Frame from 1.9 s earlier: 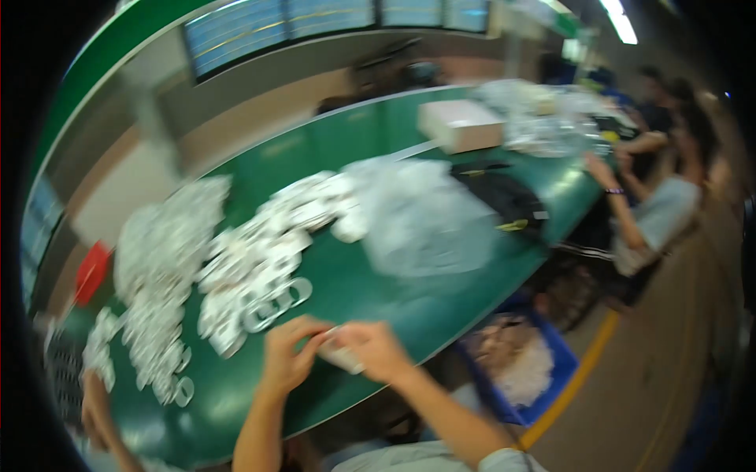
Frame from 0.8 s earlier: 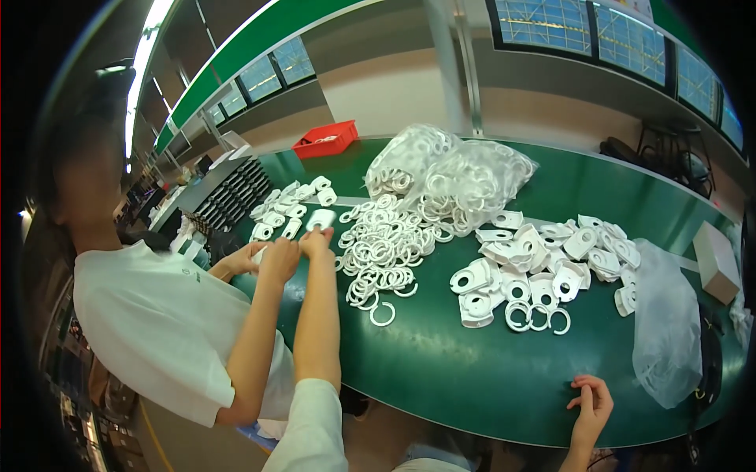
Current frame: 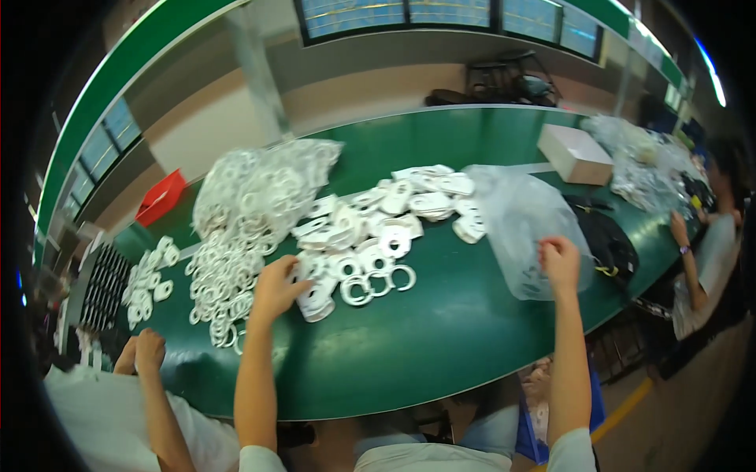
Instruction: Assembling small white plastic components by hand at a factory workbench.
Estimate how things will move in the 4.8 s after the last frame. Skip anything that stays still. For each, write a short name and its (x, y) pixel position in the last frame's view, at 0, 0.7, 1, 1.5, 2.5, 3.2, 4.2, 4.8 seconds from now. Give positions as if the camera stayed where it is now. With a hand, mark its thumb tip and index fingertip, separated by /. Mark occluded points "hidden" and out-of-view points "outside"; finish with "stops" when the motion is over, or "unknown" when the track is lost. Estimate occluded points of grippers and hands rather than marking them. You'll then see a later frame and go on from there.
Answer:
white plastic housing: (306, 269) (407, 306) (424, 316) (420, 319) (421, 325) stops
round white plastic insert: hidden hidden hidden (537, 260) (423, 309) stops
white C-shaped ring: (402, 277) (402, 277) (402, 277) (402, 277) (402, 277) (402, 277) (409, 291) (425, 309)
left hand: (305, 282)/(295, 262) (400, 306)/(402, 295) (419, 315)/(424, 307) (417, 318)/(422, 308) (416, 317)/(421, 297) (409, 311)/(409, 298) (392, 281)/(396, 274) (409, 303)/(414, 296)
right hand: (546, 246)/(542, 241) (505, 232)/(507, 222) (497, 240)/(499, 228) (547, 256)/(548, 261) (427, 311)/(432, 289) (436, 314)/(426, 311) (445, 303)/(426, 301) (423, 326)/(424, 299)

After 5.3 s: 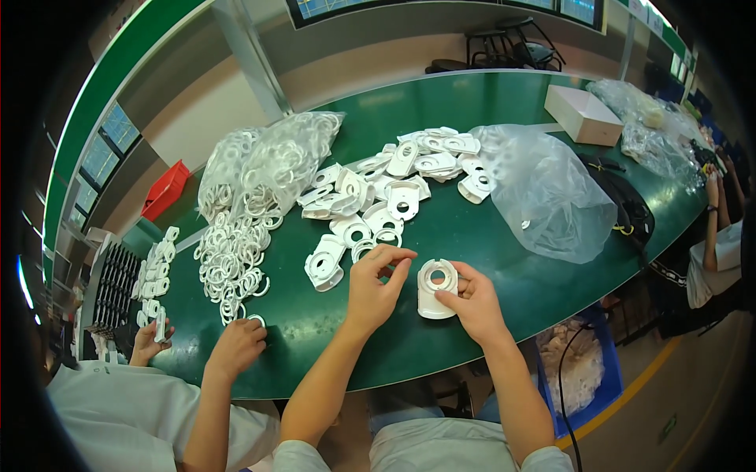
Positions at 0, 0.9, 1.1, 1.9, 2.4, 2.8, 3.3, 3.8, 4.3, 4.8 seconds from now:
white plastic housing: (437, 290) (441, 289) (442, 290) (434, 309) (319, 257) (174, 289) hidden hidden hidden hidden
white plastic housing: (323, 270) (323, 270) (323, 270) (323, 270) (323, 270) (323, 270) (334, 256) (335, 240) (397, 296) (411, 293)
round white plastic insert: (437, 277) (439, 277) (439, 277) (429, 300) hidden hidden hidden hidden hidden hidden
round white plastic insert: hidden hidden hidden hidden hidden hidden hidden hidden (468, 276) (414, 278)
white C-shaped ring: (437, 275) (440, 274) (439, 275) (429, 297) hidden hidden hidden hidden hidden hidden
left hand: (407, 261)/(412, 254) (421, 275)/(427, 270) (423, 277)/(429, 270) (430, 289)/(432, 279) (288, 265)/(292, 258) (186, 292)/(182, 295) (328, 250)/(318, 235) (336, 255)/(326, 221) (390, 273)/(398, 263) (407, 292)/(409, 252)
right hand: (436, 293)/(437, 265) (446, 276)/(434, 277) (451, 273)/(437, 278) (442, 279)/(434, 298) (473, 263)/(450, 285) (458, 269)/(446, 289) (512, 259)/(504, 256) (525, 218)/(532, 213) (477, 268)/(480, 261) (419, 278)/(419, 266)

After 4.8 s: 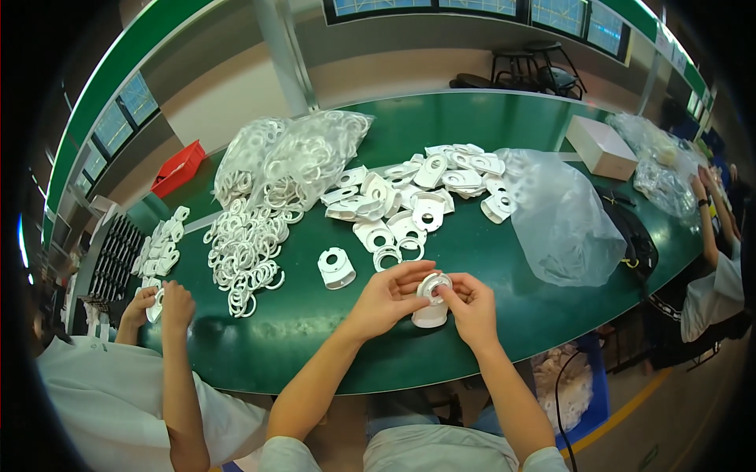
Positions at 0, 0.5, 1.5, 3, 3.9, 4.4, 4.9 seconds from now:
white C-shaped ring: (387, 260) (387, 260) (395, 248) (435, 284) (439, 279) stops
left hand: (429, 301)/(434, 263) (426, 287)/(427, 261) (404, 251)/(403, 242) (419, 268)/(423, 262) (421, 275)/(419, 269) (415, 268)/(417, 265) (429, 280)/(434, 265)

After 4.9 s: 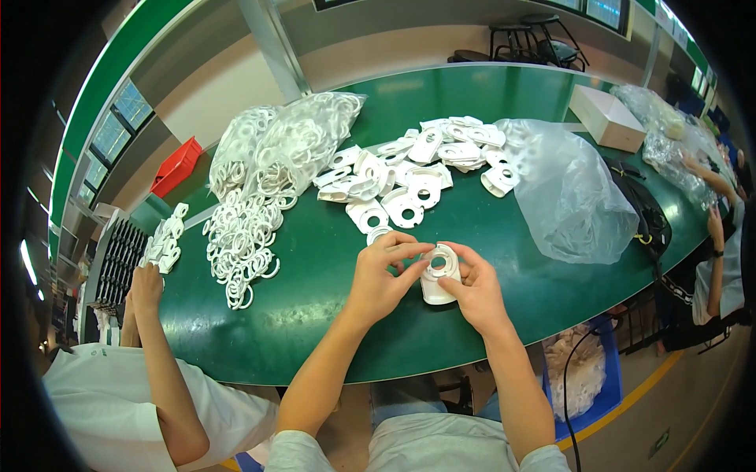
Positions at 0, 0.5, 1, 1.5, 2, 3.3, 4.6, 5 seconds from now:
white plastic housing: (441, 276) (437, 276) (446, 281) (447, 282) (452, 284) (445, 311) (182, 241) hidden
round white plastic insert: (439, 262) (435, 263) (444, 269) (445, 270) (450, 272) (436, 305) hidden hidden
white C-shaped ring: (439, 261) (435, 260) (444, 266) (445, 268) (450, 270) (436, 304) hidden hidden
left hand: (425, 261)/(429, 244) (420, 257)/(423, 251) (426, 263)/(432, 259) (427, 266)/(432, 261) (431, 268)/(436, 249) (435, 294)/(428, 289) (189, 244)/(180, 253) (332, 230)/(333, 214)
right hand: (438, 279)/(439, 246) (437, 278)/(436, 253) (438, 274)/(438, 255) (432, 277)/(435, 262) (457, 259)/(445, 269) (469, 255)/(448, 285) (461, 260)/(448, 276) (460, 263)/(449, 272)

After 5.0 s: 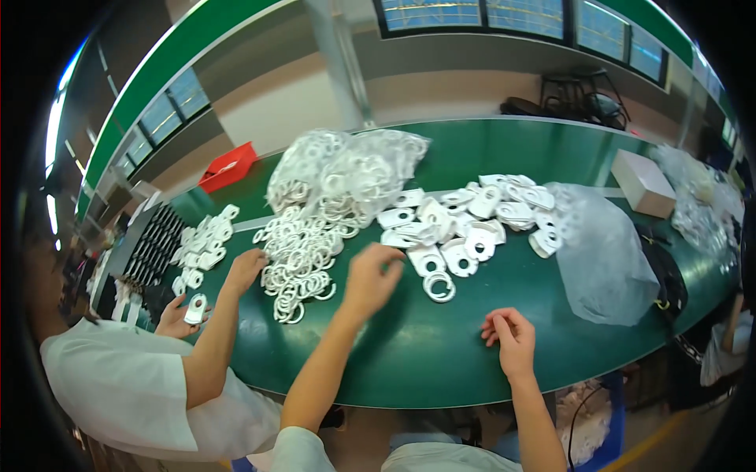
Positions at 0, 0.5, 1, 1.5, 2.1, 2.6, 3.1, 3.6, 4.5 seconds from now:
white plastic housing: (546, 241) (546, 241) (539, 244) (486, 300) (499, 315) (497, 320) (498, 314) stops
round white plastic insert: hidden hidden hidden hidden (528, 311) (507, 310) (501, 302) (501, 303) (494, 304)
white C-shaped ring: (438, 286) (438, 286) (438, 286) (438, 286) (438, 286) (438, 286) (438, 286) (433, 281) (496, 300)
left hand: (390, 266)/(393, 251) (455, 284)/(463, 271) (537, 265)/(533, 245) (477, 305)/(484, 297) (489, 322)/(497, 301) (491, 325)/(499, 306) (488, 309)/(489, 310) (432, 292)/(432, 285) (479, 303)/(480, 303)
right hand: (503, 314)/(492, 321) (601, 260)/(601, 250) (576, 257)/(583, 241) (590, 279)/(596, 269) (540, 305)/(539, 296) (509, 304)/(506, 288) (510, 305)/(499, 306) (510, 307)/(500, 313) (508, 305)/(494, 299)

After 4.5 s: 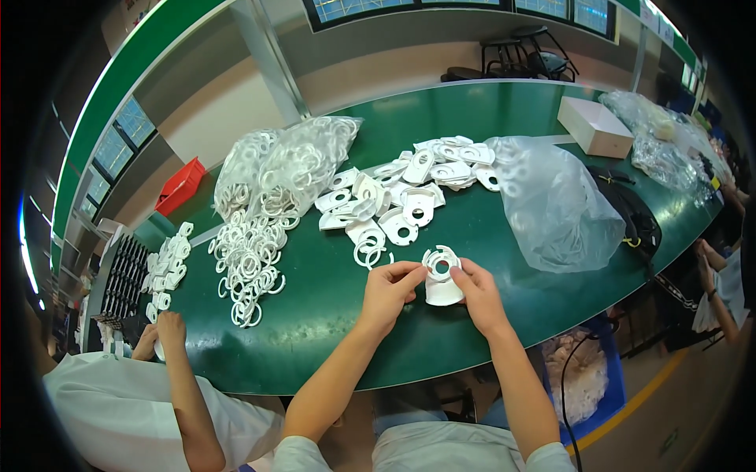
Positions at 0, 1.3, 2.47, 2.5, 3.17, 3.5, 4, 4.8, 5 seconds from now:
white plastic housing: (443, 278) (440, 288) (440, 304) (440, 304) (437, 302) (448, 294) (461, 310) (432, 303) (435, 303)
round white plastic insert: (442, 268) (438, 275) (436, 293) (436, 293) (431, 291) hidden hidden (431, 293) (431, 293)
white C-shaped ring: (438, 262) (438, 273) (436, 290) (436, 290) (432, 288) hidden hidden (432, 290) (432, 291)
left hand: (424, 269)/(427, 269) (422, 272)/(426, 265) (429, 283)/(433, 271) (429, 285)/(433, 274) (425, 282)/(429, 274) (427, 294)/(433, 281) (432, 314)/(442, 302) (438, 303)/(428, 277) (436, 308)/(430, 279)
right hand: (455, 266)/(442, 262) (439, 291)/(438, 269) (445, 278)/(435, 293) (443, 279)/(435, 296) (443, 279)/(434, 292) (444, 294)/(444, 286) (446, 316)/(451, 298) (443, 284)/(439, 295) (450, 278)/(441, 293)

